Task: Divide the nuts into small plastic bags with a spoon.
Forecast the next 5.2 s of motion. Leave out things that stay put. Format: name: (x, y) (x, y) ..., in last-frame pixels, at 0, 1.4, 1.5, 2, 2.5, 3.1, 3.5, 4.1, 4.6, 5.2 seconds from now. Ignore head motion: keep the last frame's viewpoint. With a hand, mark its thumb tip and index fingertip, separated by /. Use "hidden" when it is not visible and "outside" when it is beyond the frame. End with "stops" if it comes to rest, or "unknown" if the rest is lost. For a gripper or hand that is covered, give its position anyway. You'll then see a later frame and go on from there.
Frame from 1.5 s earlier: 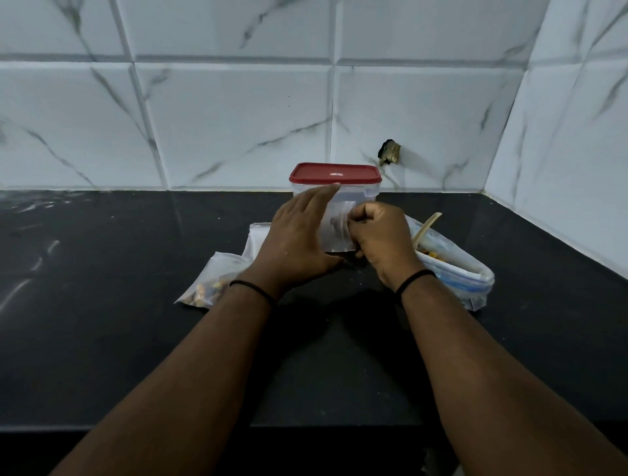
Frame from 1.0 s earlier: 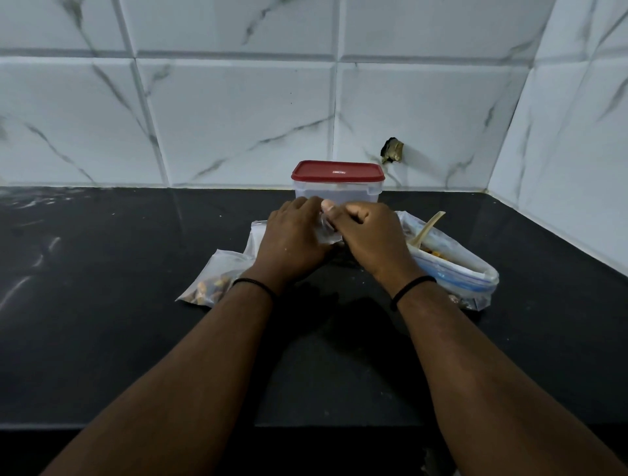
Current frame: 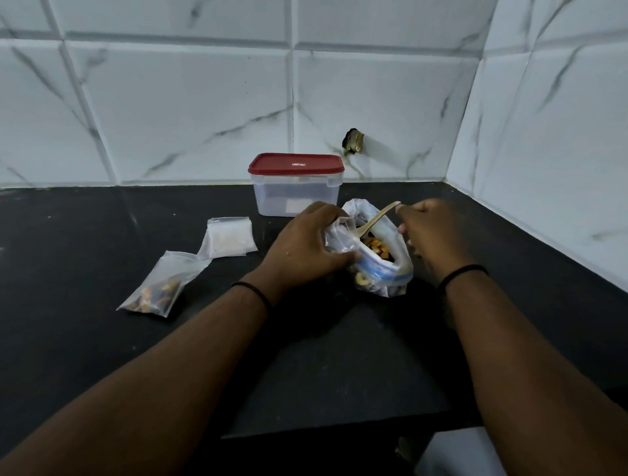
small wooden spoon: (376, 219) (380, 217) (383, 215) (352, 197) (377, 199) (362, 210) (367, 212) (372, 223) (365, 197) (355, 190)
small clear zip bag: (341, 237) (324, 227) (319, 224) (320, 228) (323, 228) (330, 237) (327, 237) (327, 237) (322, 230) (319, 229)
left hand: (361, 254)/(351, 221) (348, 240)/(334, 216) (342, 235)/(326, 214) (346, 240)/(331, 221) (347, 241)/(330, 218) (352, 253)/(340, 229) (351, 253)/(338, 228) (349, 252)/(338, 225) (344, 241)/(329, 218) (345, 241)/(327, 218)
right hand: (398, 202)/(403, 229) (385, 202)/(392, 210) (391, 199)/(396, 206) (358, 174)/(363, 190) (387, 180)/(391, 193) (355, 218)/(357, 215) (366, 198)/(369, 204) (378, 209)/(383, 216) (377, 179)/(379, 186) (367, 168)/(365, 170)

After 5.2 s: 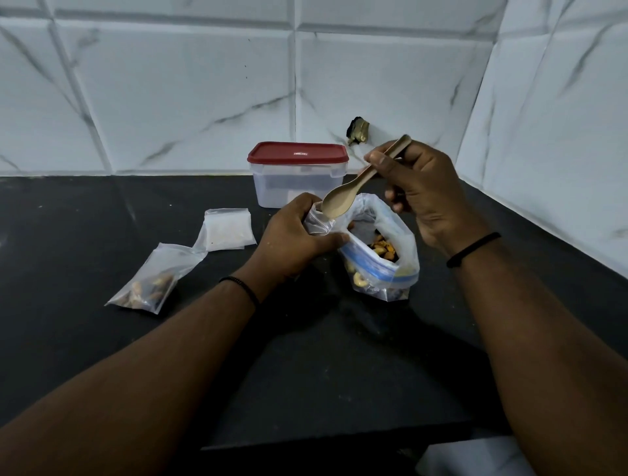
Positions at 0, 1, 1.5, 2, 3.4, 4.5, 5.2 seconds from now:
small wooden spoon: (361, 180) (376, 202) (376, 213) (381, 198) (376, 222) (355, 185) (403, 215)
small clear zip bag: (322, 222) (328, 228) (330, 230) (322, 223) (330, 238) (316, 223) (301, 217)
left hand: (349, 234)/(330, 210) (351, 242)/(338, 215) (353, 245)/(341, 216) (345, 237)/(330, 212) (351, 258)/(344, 231) (341, 237)/(330, 215) (330, 215)/(303, 192)
right hand: (374, 156)/(372, 158) (371, 191)/(375, 194) (377, 199)/(380, 207) (394, 181)/(392, 189) (372, 208)/(380, 215) (357, 175)/(351, 172) (382, 182)/(406, 190)

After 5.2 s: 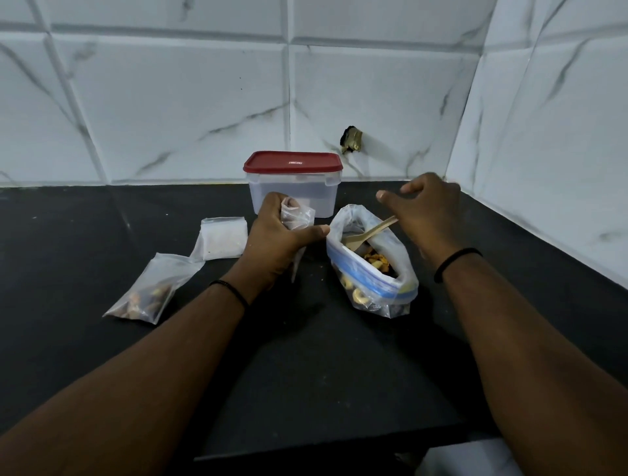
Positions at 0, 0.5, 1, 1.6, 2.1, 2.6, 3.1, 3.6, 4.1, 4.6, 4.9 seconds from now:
small clear zip bag: (297, 226) (278, 227) (306, 228) (312, 238) (266, 269) (207, 308) (178, 303) stops
small clear zip bag: hidden hidden hidden hidden hidden (213, 240) (213, 240) (240, 210) (282, 218) (292, 209) (287, 219)
large zip bag of nuts: (373, 267) (384, 265) (406, 267) stops
left hand: (326, 224)/(299, 201) (261, 164)/(272, 203) (273, 179)/(312, 222) (303, 207)/(305, 212) (262, 237)/(266, 240) (187, 271)/(167, 293) (192, 257)/(186, 252) (203, 215)/(199, 233) (263, 214)/(272, 221) (303, 219)/(302, 220) (293, 219)/(292, 230)
right hand: (376, 191)/(399, 198) (359, 260)/(359, 241) (310, 199)/(317, 204) (321, 204)/(326, 209) (281, 235)/(284, 242) (230, 278)/(235, 289) (233, 233)/(262, 248) (267, 218)/(275, 225) (290, 245)/(293, 237) (308, 206)/(310, 213) (310, 215)/(308, 219)

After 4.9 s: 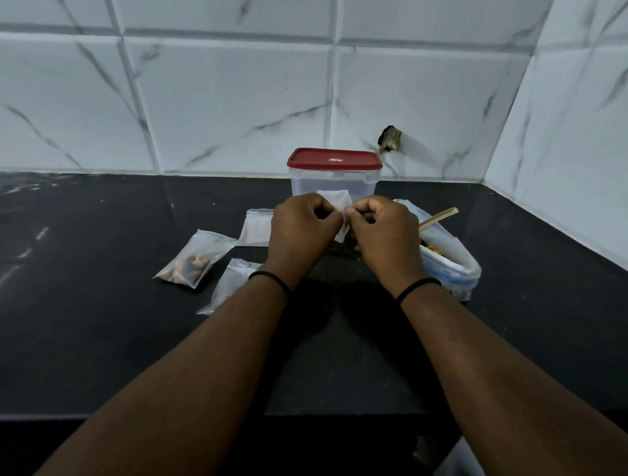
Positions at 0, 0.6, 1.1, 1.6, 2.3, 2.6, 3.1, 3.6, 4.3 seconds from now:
small wooden spoon: (437, 219) (437, 219) (437, 219) (437, 219) (437, 219) (437, 219) (437, 219) (455, 216) (428, 216)
small clear zip bag: (335, 211) (351, 217) (341, 214) (339, 214) (347, 220) (344, 219) (386, 229) (405, 245) (401, 242)
left hand: (337, 212)/(335, 223) (359, 250)/(348, 180) (353, 230)/(342, 201) (333, 231)/(332, 212) (369, 243)/(353, 208) (368, 237)/(353, 210) (405, 247)/(387, 214) (419, 267)/(409, 231) (416, 264)/(405, 227)
right hand: (353, 209)/(349, 213) (373, 203)/(367, 205) (346, 201)/(342, 220) (373, 187)/(374, 218) (351, 198)/(344, 201) (346, 201)/(339, 211) (453, 187)/(470, 216) (441, 194)/(452, 202) (407, 215)/(417, 205)

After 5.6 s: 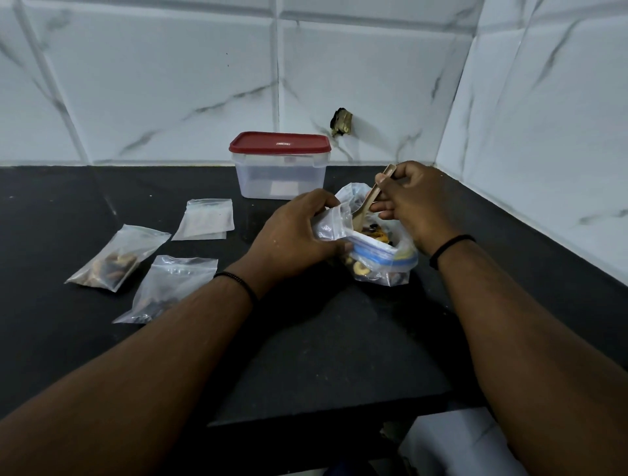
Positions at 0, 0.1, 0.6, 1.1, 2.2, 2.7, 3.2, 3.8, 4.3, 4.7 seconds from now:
small wooden spoon: (372, 196) (371, 198) (377, 199) (351, 173) (366, 207) (377, 188) (332, 170) (331, 162) (386, 195) (364, 203)
small clear zip bag: (333, 224) (331, 223) (313, 205) (313, 208) (324, 221) (309, 207) (310, 211) (308, 209) (325, 218) (323, 220)
left hand: (353, 245)/(341, 205) (353, 246)/(340, 206) (338, 224)/(321, 198) (337, 227)/(316, 206) (343, 242)/(335, 207) (332, 226)/(317, 202) (333, 232)/(316, 206) (331, 228)/(313, 205) (346, 242)/(332, 204) (342, 243)/(331, 208)
right hand: (379, 175)/(383, 180) (374, 179)/(379, 186) (396, 178)/(395, 185) (369, 146)/(371, 158) (378, 188)/(379, 195) (410, 168)/(407, 174) (356, 145)/(360, 151) (356, 144)/(356, 145) (401, 172)/(402, 179) (370, 186)/(372, 196)

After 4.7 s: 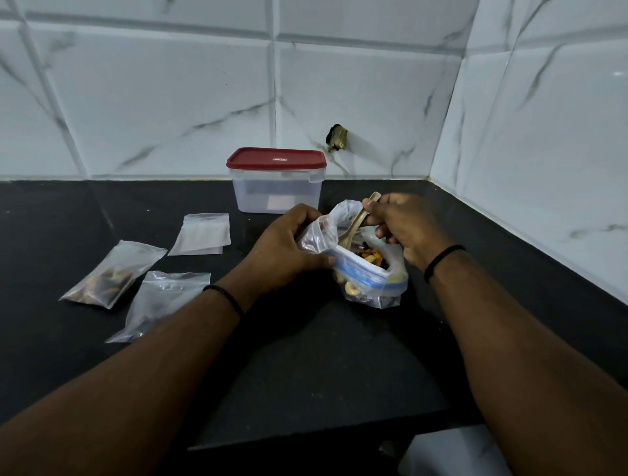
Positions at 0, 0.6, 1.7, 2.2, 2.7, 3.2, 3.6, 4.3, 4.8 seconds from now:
small wooden spoon: (357, 223) (365, 228) (372, 216) (341, 183) (357, 224) (360, 230) (369, 215) (335, 176) (374, 221)
small clear zip bag: (319, 236) (315, 231) (307, 224) (307, 228) (327, 251) (322, 244) (307, 225) (302, 226) (289, 217)
left hand: (338, 258)/(327, 223) (334, 254)/(323, 220) (327, 245)/(313, 218) (329, 247)/(314, 219) (344, 274)/(337, 237) (340, 265)/(330, 231) (331, 246)/(314, 214) (325, 243)/(309, 216) (320, 227)/(289, 200)
right hand: (365, 201)/(367, 211) (376, 202)/(380, 210) (390, 196)/(389, 202) (365, 150)/(366, 156) (362, 208)/(367, 218) (373, 213)/(369, 219) (385, 195)/(385, 202) (356, 151)/(356, 148) (391, 189)/(396, 196)

